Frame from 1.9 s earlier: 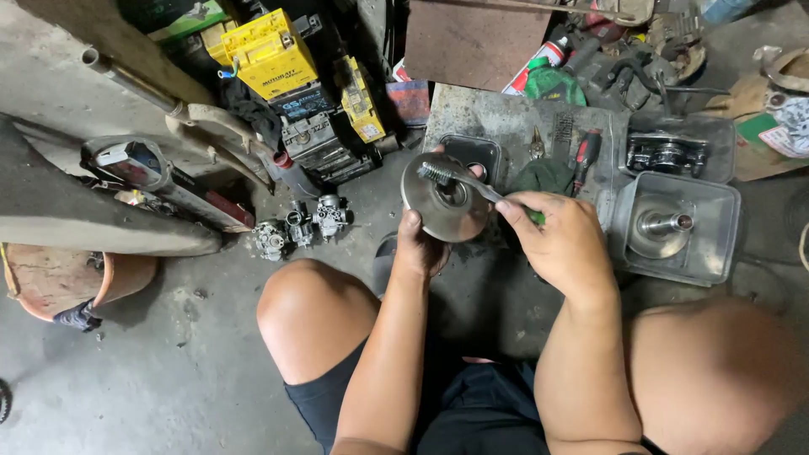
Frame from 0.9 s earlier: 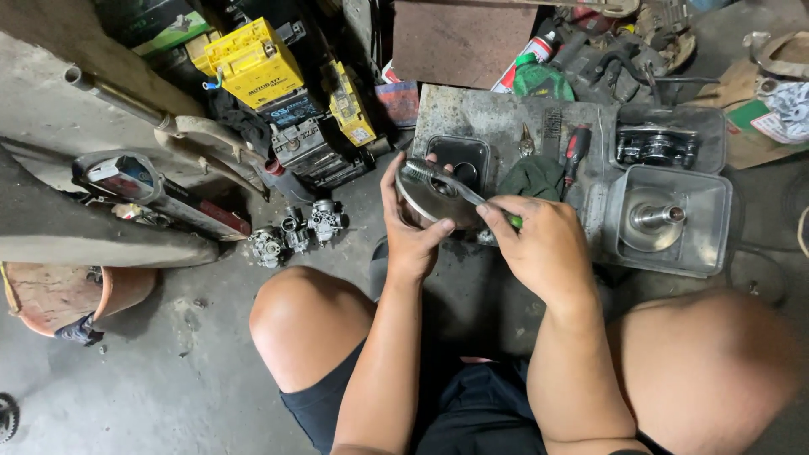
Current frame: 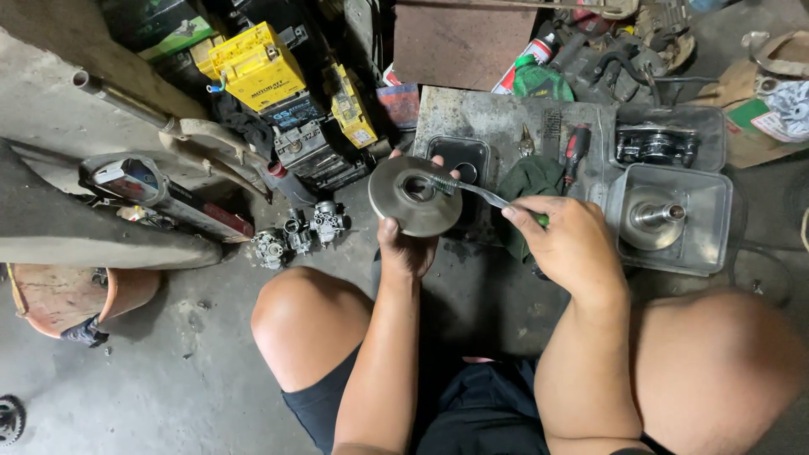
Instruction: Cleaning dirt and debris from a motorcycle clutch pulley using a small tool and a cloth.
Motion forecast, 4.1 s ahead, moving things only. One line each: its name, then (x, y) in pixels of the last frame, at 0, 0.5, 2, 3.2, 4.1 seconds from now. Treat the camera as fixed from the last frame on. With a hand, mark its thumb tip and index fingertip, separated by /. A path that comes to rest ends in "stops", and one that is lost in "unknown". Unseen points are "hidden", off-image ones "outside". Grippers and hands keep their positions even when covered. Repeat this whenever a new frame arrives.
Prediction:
round metal clutch pulley: (415, 196) (415, 204) (409, 189) (397, 186) (402, 192)
green-handled toothbrush: (487, 197) (488, 184) (478, 206) (467, 206) (464, 222)
left hand: (397, 220)/(392, 152) (374, 220)/(392, 153) (372, 212)/(392, 153) (398, 199)/(361, 164) (407, 223)/(365, 163)
right hand: (519, 212)/(511, 208) (515, 201)/(509, 196) (507, 214)/(498, 215) (494, 215)/(489, 206) (491, 231)/(479, 237)

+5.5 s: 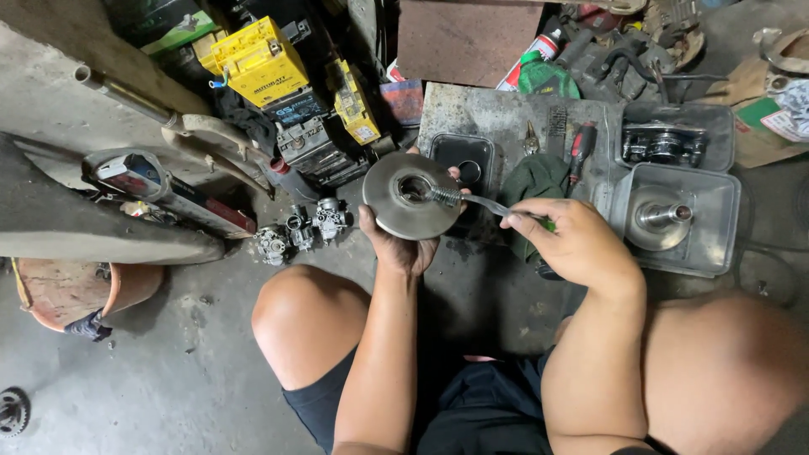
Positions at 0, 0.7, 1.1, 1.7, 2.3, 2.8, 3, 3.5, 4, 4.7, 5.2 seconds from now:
round metal clutch pulley: (412, 196) (430, 206) (434, 204) (431, 197) (423, 190) (415, 188) (406, 187) (405, 193) (408, 193) (410, 198) (422, 207)
green-handled toothbrush: (490, 206) (484, 191) (485, 189) (468, 205) (475, 212) (484, 203) (482, 216) (490, 192) (486, 223) (499, 193) (505, 181)
left hand: (354, 205)/(410, 148) (372, 216)/(432, 155) (400, 224)/(435, 178) (437, 225)/(400, 151) (443, 218)/(383, 157) (433, 218)/(374, 160) (421, 213)/(366, 166) (370, 222)/(380, 152) (365, 214)/(403, 147) (359, 212)/(411, 147) (357, 213)/(420, 152)
right hand: (513, 214)/(505, 216) (508, 206)/(503, 205) (506, 206)/(501, 206) (492, 220)/(484, 220) (498, 224)/(489, 229) (511, 216)/(501, 221) (505, 226)/(494, 231) (507, 209)/(504, 204) (514, 233)/(504, 240) (522, 210)/(517, 205) (527, 195)/(524, 191)

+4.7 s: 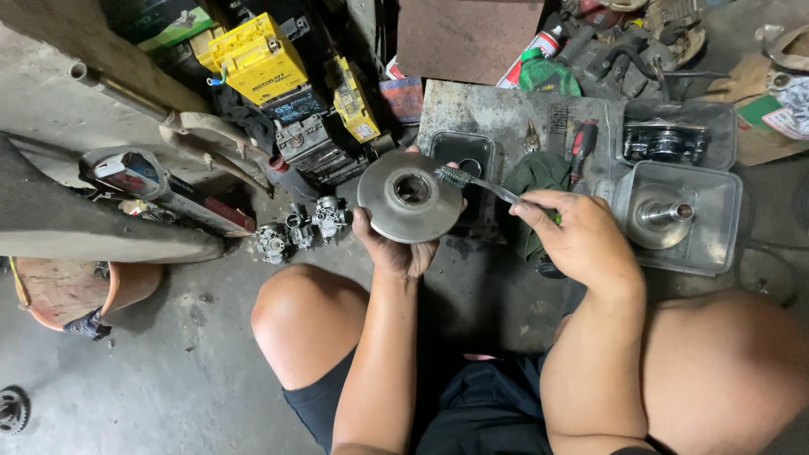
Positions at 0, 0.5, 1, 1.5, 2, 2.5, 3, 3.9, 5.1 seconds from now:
round metal clutch pulley: (410, 197) (422, 206) (433, 215) (442, 210) (437, 200) (420, 196) (412, 201) (431, 208) (431, 197)
green-handled toothbrush: (499, 192) (505, 180) (499, 192) (484, 196) (477, 204) (488, 208) (491, 203) (479, 198) (493, 185)
left hand: (359, 211)/(411, 146) (357, 212)/(420, 151) (377, 205)/(444, 167) (390, 221)/(446, 160) (424, 225)/(415, 157) (418, 223)/(389, 158) (387, 222)/(391, 156) (385, 221)/(426, 153) (415, 229)/(407, 152)
right hand: (522, 208)/(517, 203) (527, 194)/(524, 189) (522, 212)/(515, 209) (513, 213)/(507, 212) (504, 223)/(499, 221) (521, 220)/(511, 216) (519, 216)/(515, 211) (507, 206)/(500, 205) (515, 206)/(514, 208)

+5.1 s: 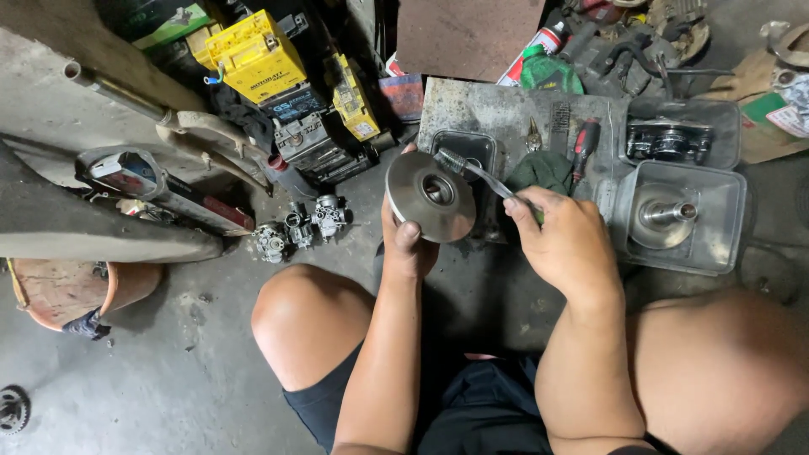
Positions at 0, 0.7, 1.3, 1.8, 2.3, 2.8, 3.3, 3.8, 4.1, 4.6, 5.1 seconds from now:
round metal clutch pulley: (431, 196) (427, 195) (406, 188) (394, 190) (407, 200) (420, 200) (442, 207) (444, 206) (443, 202) (442, 198) (412, 186)
green-handled toothbrush: (493, 183) (484, 191) (478, 228) (487, 206) (497, 195) (501, 183) (466, 208) (484, 188) (493, 191) (508, 177) (475, 212)
left hand: (415, 228)/(407, 151) (425, 232)/(398, 149) (397, 226)/(400, 151) (382, 219)/(405, 152) (371, 210)/(413, 155) (369, 200)/(423, 158) (406, 215)/(446, 158) (422, 222)/(440, 188) (436, 230)/(427, 161) (431, 223)/(425, 154) (427, 214)/(371, 153)
right hand: (516, 205)/(514, 206) (508, 213)/(501, 210) (506, 235)/(491, 243) (509, 219)/(501, 218) (515, 211)/(512, 206) (523, 198)/(520, 194) (494, 225)/(484, 227) (507, 211)/(501, 213) (515, 213)/(512, 213) (525, 200)/(526, 201) (506, 232)/(494, 232)

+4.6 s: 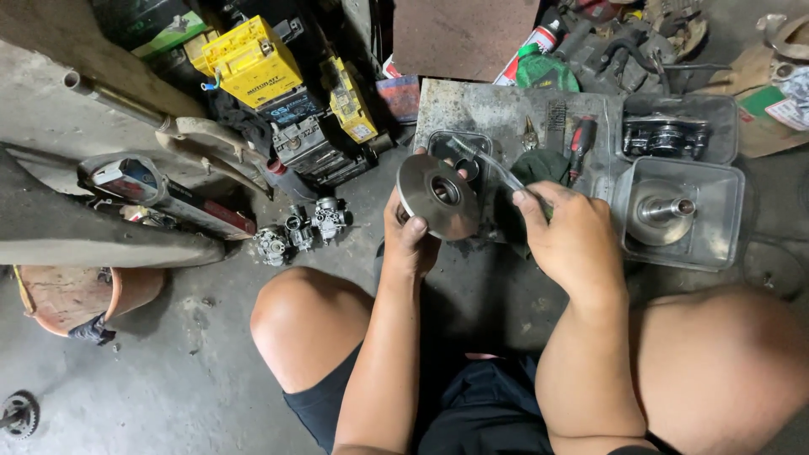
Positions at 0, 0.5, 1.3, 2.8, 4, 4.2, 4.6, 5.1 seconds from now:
round metal clutch pulley: (439, 196) (408, 185) (388, 187) (414, 197) (417, 200) (411, 196) (398, 193) (414, 196)
green-handled toothbrush: (504, 174) (472, 210) (479, 206) (476, 214) (499, 189) (503, 184) (493, 202) (502, 185)
left hand: (428, 222)/(421, 153) (424, 212)/(368, 152) (374, 215)/(359, 156) (381, 230)/(395, 149) (372, 223)/(383, 151) (370, 219)/(381, 150) (363, 220)/(379, 152) (378, 223)/(396, 152)
right hand: (522, 197)/(523, 198) (503, 230)/(491, 230) (501, 224)/(493, 219) (503, 227)/(492, 231) (522, 206)/(519, 202) (525, 201)/(520, 202) (519, 219)/(509, 221) (529, 201)/(527, 195)

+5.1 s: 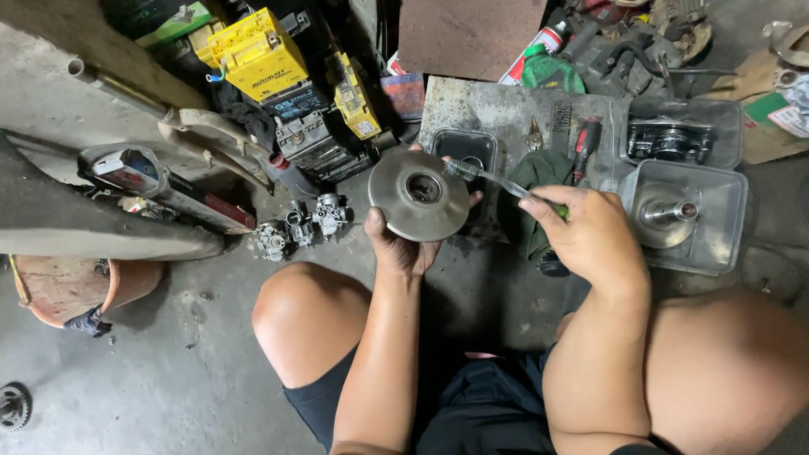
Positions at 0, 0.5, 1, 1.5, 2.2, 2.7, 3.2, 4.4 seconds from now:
round metal clutch pulley: (420, 195) (432, 201) (446, 205) (432, 193) (426, 184) (479, 204) (482, 203) (428, 188)
green-handled toothbrush: (508, 186) (499, 182) (484, 186) (493, 188) (516, 172) (531, 134) (562, 124) (547, 128)
left hand: (384, 221)/(402, 150) (406, 224)/(426, 151) (430, 233)/(431, 166) (439, 225)/(402, 150) (420, 187)/(398, 155) (513, 239)/(458, 149) (507, 243)/(464, 150) (449, 228)/(397, 142)
right hand: (535, 202)/(532, 196) (526, 203)/(523, 201) (506, 211)/(501, 210) (516, 212)/(516, 213) (536, 198)/(536, 202) (492, 194)/(521, 191) (510, 192)/(538, 186) (502, 169)/(515, 174)

